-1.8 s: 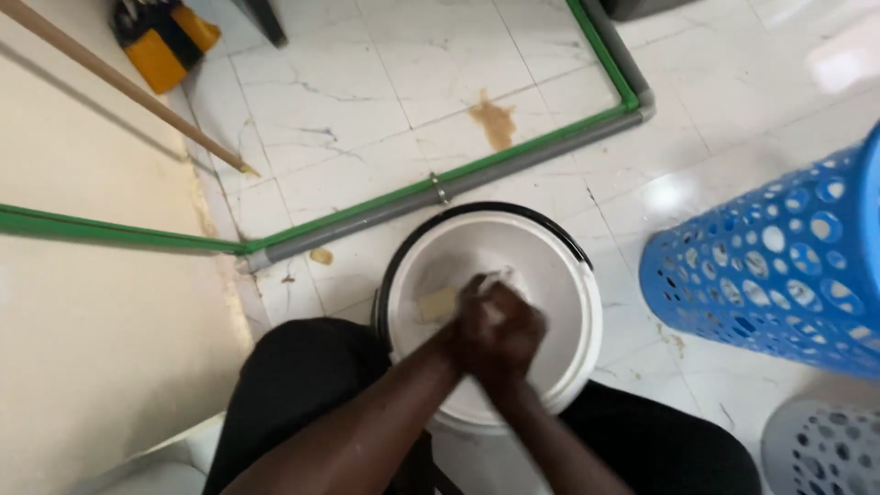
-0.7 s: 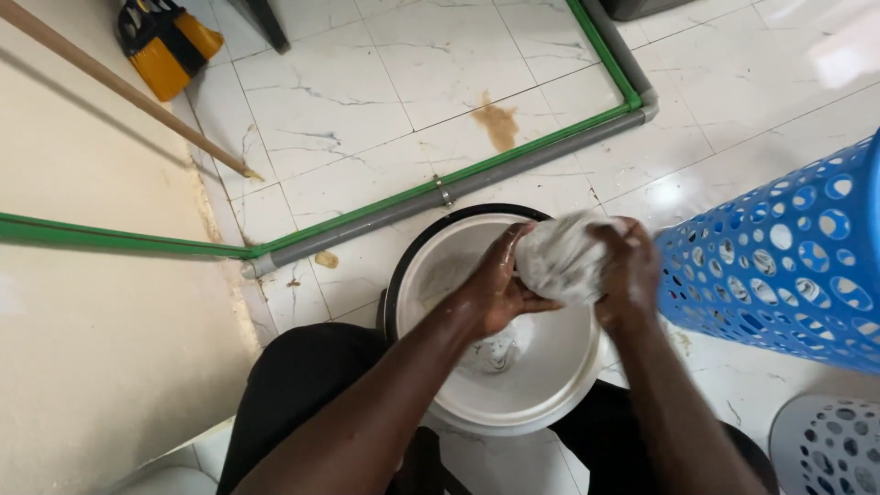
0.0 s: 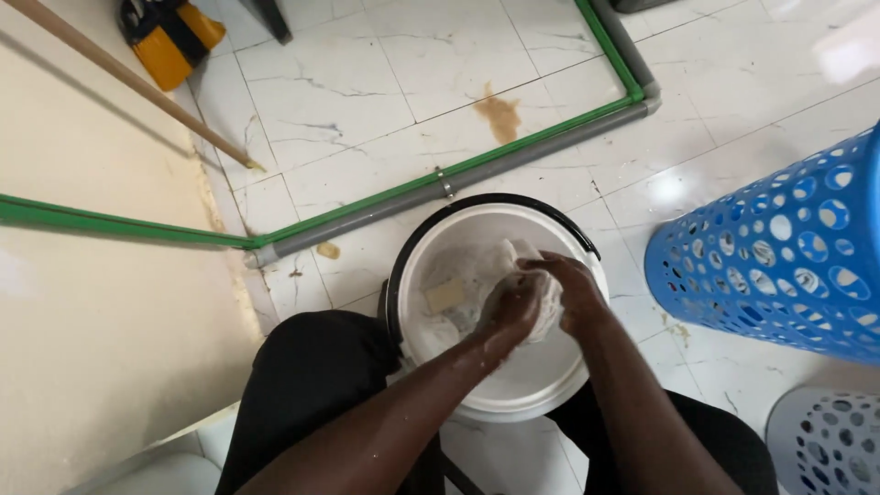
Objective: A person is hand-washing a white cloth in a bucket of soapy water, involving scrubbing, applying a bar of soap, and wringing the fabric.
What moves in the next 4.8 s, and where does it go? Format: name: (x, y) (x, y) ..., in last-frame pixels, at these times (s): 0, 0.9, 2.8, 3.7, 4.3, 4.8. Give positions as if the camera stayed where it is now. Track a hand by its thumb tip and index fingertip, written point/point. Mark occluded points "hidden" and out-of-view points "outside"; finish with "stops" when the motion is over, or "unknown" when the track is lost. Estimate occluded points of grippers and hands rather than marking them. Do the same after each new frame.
white cloth: (536, 292) (529, 288) (526, 287) (509, 350) (505, 264) (513, 317)
left hand: (522, 264)/(523, 282) (535, 264)/(523, 284) (517, 284)/(537, 282) (507, 262)/(510, 265) (530, 284)/(520, 301) (511, 288)/(511, 302)
right hand: (532, 265)/(531, 261) (538, 258)/(520, 256) (480, 307)/(508, 293) (505, 292)/(495, 309) (525, 260)/(523, 252) (509, 278)/(508, 302)

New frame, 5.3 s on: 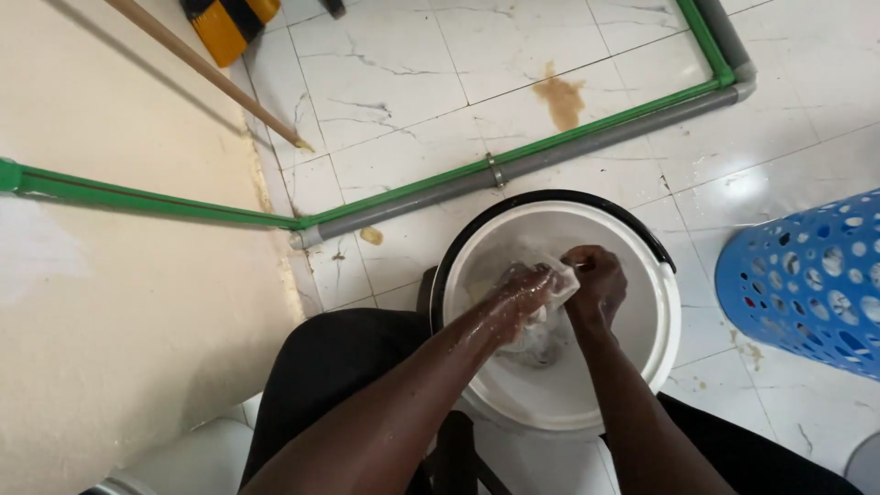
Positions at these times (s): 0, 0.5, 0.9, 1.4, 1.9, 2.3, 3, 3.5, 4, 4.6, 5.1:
white cloth: (547, 292) (540, 257) (542, 242) (555, 254) (543, 278) (545, 324) (539, 337) (554, 354) (569, 328) (563, 333) (567, 344)
pale yellow soap bar: hidden hidden hidden (601, 314) (600, 309) (599, 302) (623, 330) (615, 324) hidden hidden (602, 297)
left hand: (552, 273)/(560, 283) (550, 238)/(553, 255) (560, 219)/(562, 232) (600, 286)/(595, 290) (572, 238)/(560, 249) (554, 254)/(556, 266) (552, 251)/(559, 255) (574, 251)/(579, 258) (585, 280)/(593, 284) (598, 293)/(595, 300) (566, 338)/(563, 335)
right hand: (573, 264)/(573, 267) (562, 280)/(556, 280) (530, 288)/(526, 281) (595, 260)/(583, 253) (551, 268)/(554, 261) (575, 286)/(562, 282) (546, 274)/(559, 277) (576, 282)/(582, 279) (599, 277)/(613, 263) (574, 300)/(577, 276) (568, 273)/(591, 270)

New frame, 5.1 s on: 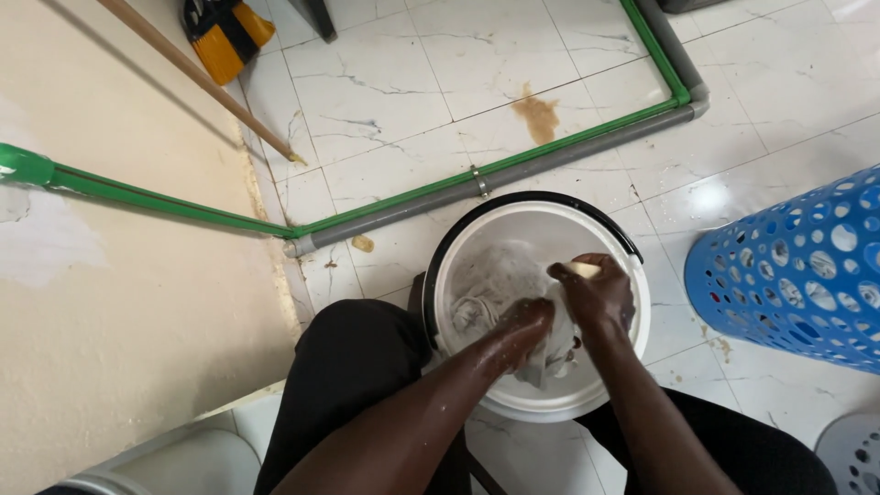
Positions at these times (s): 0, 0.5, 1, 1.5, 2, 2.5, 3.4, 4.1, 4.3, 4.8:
white cloth: (553, 337) (555, 341) (571, 276) (527, 278) (572, 294) (574, 274) (557, 255) (557, 243) (552, 242) (571, 243)
pale yellow soap bar: (583, 269) (486, 290) stops
left hand: (551, 332)/(549, 330) (577, 314)/(577, 329) (554, 261)/(562, 244) (542, 263)/(562, 261) (573, 292)/(568, 281) (531, 242)/(542, 257) (520, 199)/(503, 203) (482, 170)/(490, 185) (499, 187)/(504, 202) (551, 231)/(549, 227)
right hand: (552, 269)/(573, 266) (554, 276)/(550, 261) (583, 243)/(584, 238) (530, 264)/(545, 304) (601, 239)/(597, 272) (635, 275)/(636, 240) (654, 262)/(641, 252) (657, 233)/(636, 241) (652, 235)/(641, 228) (591, 233)/(593, 214)

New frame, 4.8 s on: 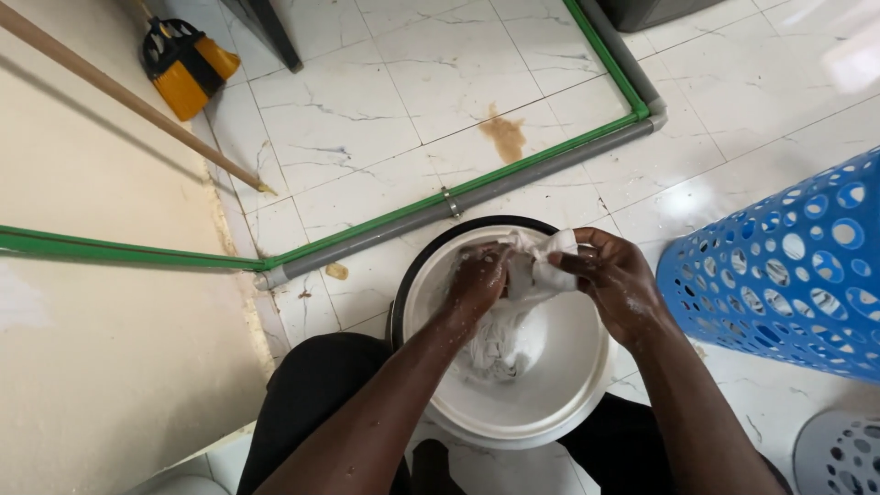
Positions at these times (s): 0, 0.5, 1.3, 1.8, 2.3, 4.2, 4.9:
white cloth: (533, 268) (534, 268) (500, 287) (518, 322) (565, 299) (496, 280) (557, 324)
left hand: (515, 256)/(515, 251) (526, 280)/(546, 264) (509, 295)/(513, 315) (510, 304)/(526, 313) (532, 272)/(527, 279) (513, 272)/(531, 291) (536, 276)/(542, 266)
right hand: (548, 260)/(551, 240) (535, 278)/(540, 235) (490, 293)/(490, 323) (537, 263)/(546, 285) (594, 289)/(591, 262) (474, 295)/(486, 308) (569, 295)/(576, 298)

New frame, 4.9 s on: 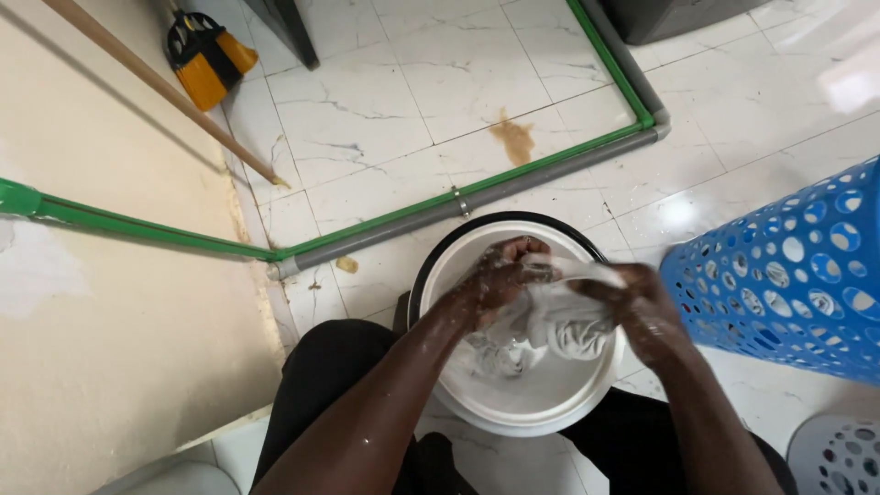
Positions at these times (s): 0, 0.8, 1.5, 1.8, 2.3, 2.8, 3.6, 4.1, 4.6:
white cloth: (564, 313) (554, 291) (526, 291) (543, 304) (592, 283) (549, 299) (537, 295) (541, 298) (516, 295)
left hand: (545, 267)/(551, 260) (544, 268)/(539, 265) (545, 266)/(556, 288) (554, 250)/(542, 293) (553, 315)/(529, 286) (551, 263)/(543, 260) (534, 251)/(526, 272) (533, 246)/(533, 250) (539, 232)/(544, 247)
right hand: (577, 286)/(582, 290) (581, 257)/(574, 265) (551, 247)/(554, 291) (560, 263)/(564, 296) (661, 267)/(672, 249) (555, 295)/(551, 254) (551, 299)/(546, 252) (548, 302)/(542, 280) (524, 312)/(531, 298)

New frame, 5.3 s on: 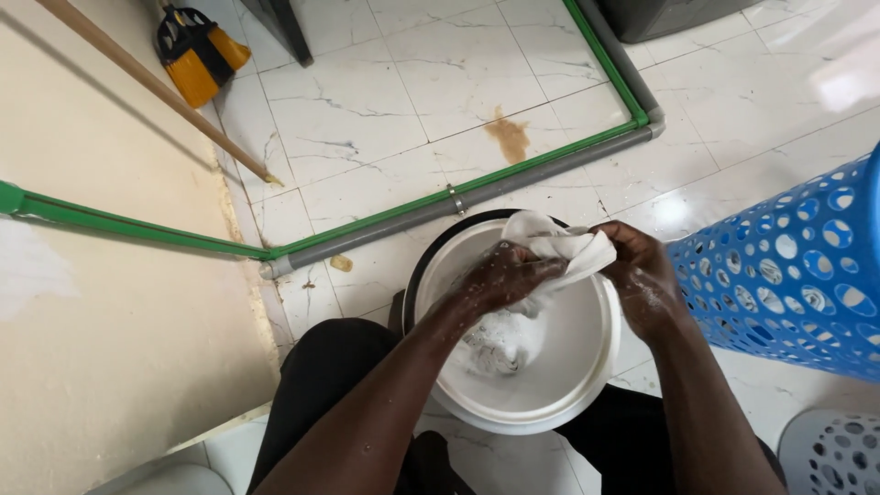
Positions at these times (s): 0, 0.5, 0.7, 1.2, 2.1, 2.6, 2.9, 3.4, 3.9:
white cloth: (561, 252) (555, 259) (557, 259) (553, 265) (557, 269) (551, 250) (517, 314) (529, 335) (523, 334)
left hand: (573, 269)/(548, 291) (558, 248)/(546, 231) (556, 236)/(538, 239) (557, 234)/(549, 254) (540, 229)/(527, 235) (560, 240)/(560, 242) (497, 301)/(520, 285) (528, 323)/(522, 311) (516, 299)/(519, 305)
right hand: (582, 258)/(578, 237) (585, 267)/(578, 247) (587, 269)/(578, 251) (578, 239)/(564, 235) (617, 244)/(611, 213) (577, 231)/(558, 254) (544, 294)/(519, 300) (529, 304)/(514, 295) (533, 297)/(542, 307)

